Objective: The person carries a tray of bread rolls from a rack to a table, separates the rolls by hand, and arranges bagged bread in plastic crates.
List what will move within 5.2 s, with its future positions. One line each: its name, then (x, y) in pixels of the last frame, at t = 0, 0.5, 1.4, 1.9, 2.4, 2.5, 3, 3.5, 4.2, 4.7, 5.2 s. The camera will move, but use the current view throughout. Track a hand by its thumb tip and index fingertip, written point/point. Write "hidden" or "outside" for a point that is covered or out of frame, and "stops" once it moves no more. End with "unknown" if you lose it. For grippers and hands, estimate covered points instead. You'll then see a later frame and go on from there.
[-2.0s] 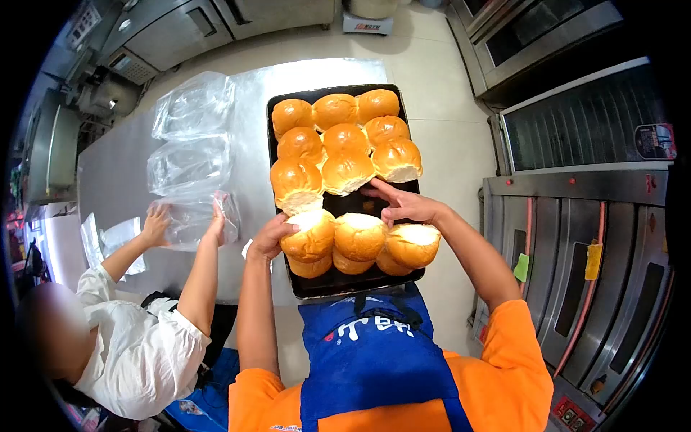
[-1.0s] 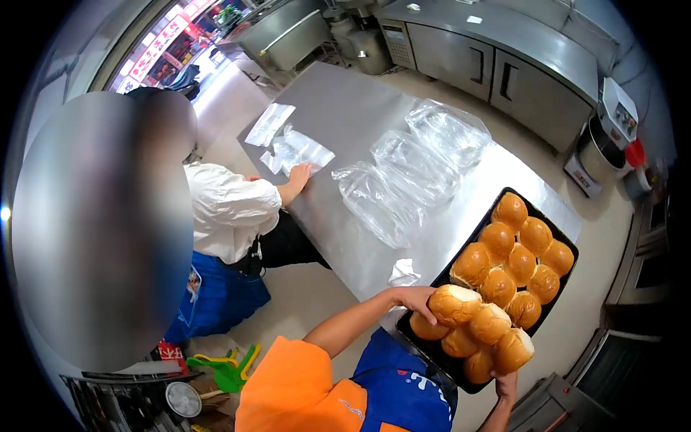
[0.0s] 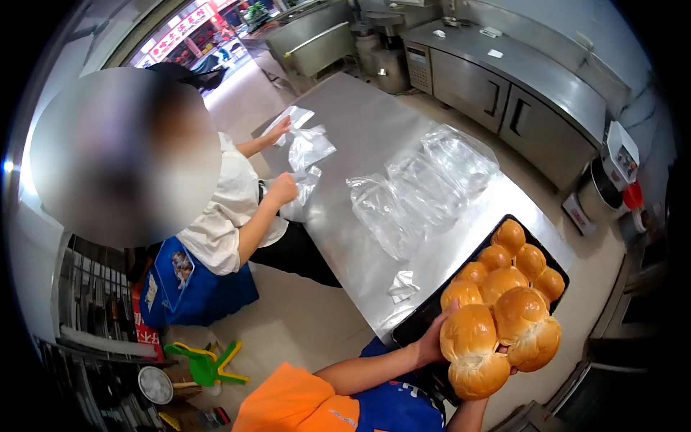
cluster of four bread rolls: (491, 315) (459, 278) (479, 302) (448, 319) (449, 320) (449, 319) (457, 319) (511, 327) (494, 368) (493, 369) (485, 374)
pair of bread rolls: (507, 362) (500, 377) (463, 344) stops
left hand: (452, 300)/(477, 302) (406, 260)/(440, 258) (433, 295)/(464, 286) (441, 299)/(467, 302) (434, 319)/(459, 324) (435, 321)/(458, 327) (438, 322)/(459, 329) (491, 335)/(492, 285) (475, 355)/(484, 333) (501, 337)/(505, 309) (486, 323)/(502, 333)
right hand: (488, 364)/(489, 342) (510, 383)/(507, 355) (450, 357)/(488, 319) (525, 344)/(535, 340) (522, 355)/(525, 345) (505, 360)/(507, 350) (464, 356)/(477, 349) (483, 370)/(507, 344) (496, 389)/(501, 356) (484, 398)/(494, 364) (490, 398)/(496, 361)

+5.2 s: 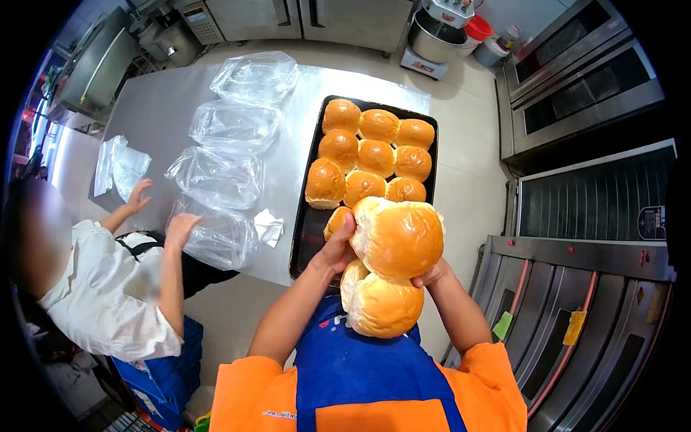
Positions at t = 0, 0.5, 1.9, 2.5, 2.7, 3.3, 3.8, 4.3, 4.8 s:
cluster of four bread rolls: (389, 262) (372, 217) (221, 308) (166, 273) (160, 262) (170, 285) (173, 293) (177, 294) (181, 293)
crumpled white tissue: (268, 228) (268, 228) (268, 228) (261, 252) (211, 297) (211, 332) (220, 334) (225, 338) (231, 341)
left hand: (345, 214)/(379, 210) (338, 197)/(367, 196) (207, 328)/(234, 273) (144, 291)/(161, 262) (143, 280)/(160, 255) (152, 302)/(168, 275) (161, 312)/(173, 286) (160, 308)/(173, 286) (169, 309)/(181, 286)
right hand: (414, 283)/(390, 242) (417, 208)/(410, 198) (285, 354)/(272, 291) (262, 247)/(262, 241) (215, 292)/(214, 283) (215, 323)/(218, 321) (232, 341)/(224, 340) (228, 346)/(229, 344) (221, 337)/(216, 334)

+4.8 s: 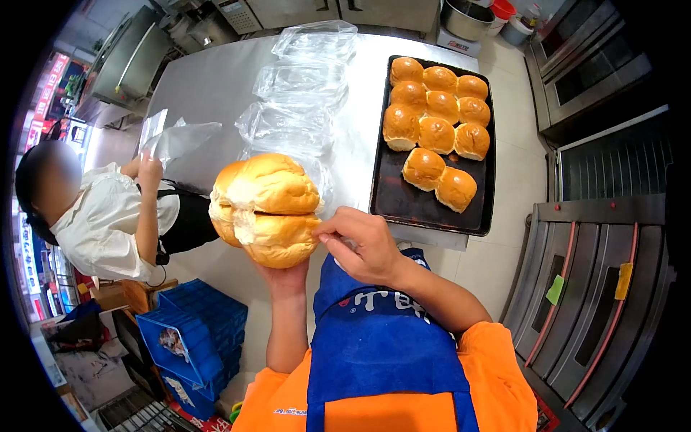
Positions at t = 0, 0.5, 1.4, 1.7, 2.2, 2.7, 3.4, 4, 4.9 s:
cluster of four bread rolls: (266, 210) (270, 209) (257, 214) (254, 219) (246, 231) (248, 250) (291, 233) (242, 177) (275, 177)
crumpled white tissue: (347, 238) (357, 237) (317, 239) (331, 242) (331, 253) (362, 227) (338, 179) stops
left hand: (246, 230)/(266, 202) (257, 228)/(272, 200) (232, 241)/(254, 205) (233, 239)/(255, 209) (240, 239)/(257, 213) (242, 248)/(271, 212) (281, 265)/(284, 237) (206, 175)/(214, 162) (237, 174)/(232, 167)
right hand: (329, 239)/(323, 235) (334, 231)/(341, 224) (329, 253)/(314, 246) (341, 253)/(331, 248) (343, 260)/(347, 254) (365, 233)/(365, 231) (347, 247)/(347, 203) (268, 180)/(290, 160) (339, 202)/(345, 195)

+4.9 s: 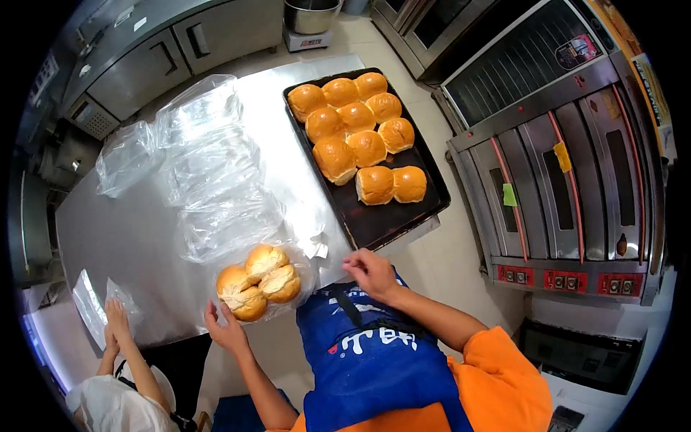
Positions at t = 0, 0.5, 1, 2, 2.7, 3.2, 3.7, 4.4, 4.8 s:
cluster of four bread rolls: (345, 137) (345, 137) (345, 137) (350, 137) (352, 133) (359, 135) (360, 141) (357, 148) (358, 167)
pair of bread rolls: (391, 121) (391, 121) (391, 121) (388, 124) (395, 120) (403, 128) (408, 132) (388, 129) (410, 144)
row of three bread rolls: (339, 93) (339, 93) (339, 93) (338, 97) (341, 99) (346, 103) (342, 112) stops
left hand: (222, 305)/(210, 301) (303, 273)/(290, 267) (378, 197)/(368, 195) (321, 101)/(314, 113) (307, 89)/(321, 99) (319, 84)/(334, 92) (312, 92)/(327, 100) (355, 134)/(346, 139) (324, 165)/(338, 158)
right hand: (348, 268)/(348, 258) (414, 204)/(414, 163) (423, 182)/(410, 151) (379, 86)/(390, 97) (389, 74)/(392, 89) (376, 82)/(375, 103) (358, 95)/(363, 108) (395, 117)/(406, 109) (430, 108)/(414, 118)

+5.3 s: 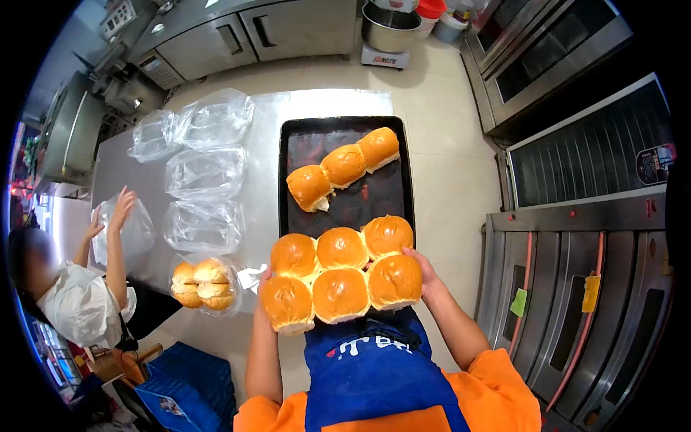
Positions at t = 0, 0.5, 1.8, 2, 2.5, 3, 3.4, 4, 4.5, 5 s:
cluster of four bread rolls: (315, 278) (283, 246) (358, 279) (350, 282) (311, 273) (261, 285) (267, 290) (263, 301) (287, 280) (324, 301)
pair of bread rolls: (392, 260) (369, 252) (372, 199) stops
left hand: (266, 267)/(295, 263) (241, 290)/(268, 257) (364, 399)/(314, 317) (347, 384)/(307, 310) (228, 346)/(211, 284) (226, 293)/(263, 281) (239, 299)/(275, 292) (245, 304)/(278, 297) (259, 322)/(231, 280) (270, 314)/(298, 288)
right hand: (405, 248)/(380, 251) (389, 270)/(363, 250) (413, 258)/(369, 249) (406, 268)/(365, 255) (329, 325)/(328, 273) (339, 329)/(352, 325) (343, 304)/(337, 300) (285, 317)/(284, 310) (295, 344)/(310, 294) (349, 328)/(324, 290)

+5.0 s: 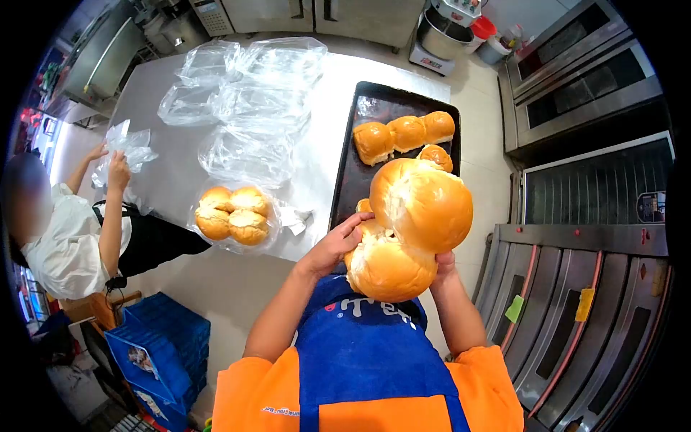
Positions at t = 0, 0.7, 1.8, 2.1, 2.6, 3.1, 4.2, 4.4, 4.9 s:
pair of bread rolls: (364, 207) (364, 207) (364, 207) (364, 207) (364, 207) (400, 219) (309, 228) (305, 235) (266, 221)
cluster of four bread rolls: (406, 230) (389, 192) (244, 154) (242, 150) (248, 154) stops
left hand: (362, 228)/(378, 216) (388, 228)/(375, 199) (221, 144)/(213, 146) (220, 147)/(212, 146) (278, 177)/(278, 170) (416, 243)/(430, 206) (269, 193)/(326, 190) (259, 199)/(305, 192) (245, 185)/(295, 168)
right hand: (440, 251)/(409, 218) (432, 273)/(458, 214) (260, 144)/(285, 136) (254, 148)/(280, 133) (386, 204)/(391, 199) (439, 243)/(443, 225) (355, 169)/(358, 165) (348, 159)/(356, 161) (349, 195)/(349, 192)

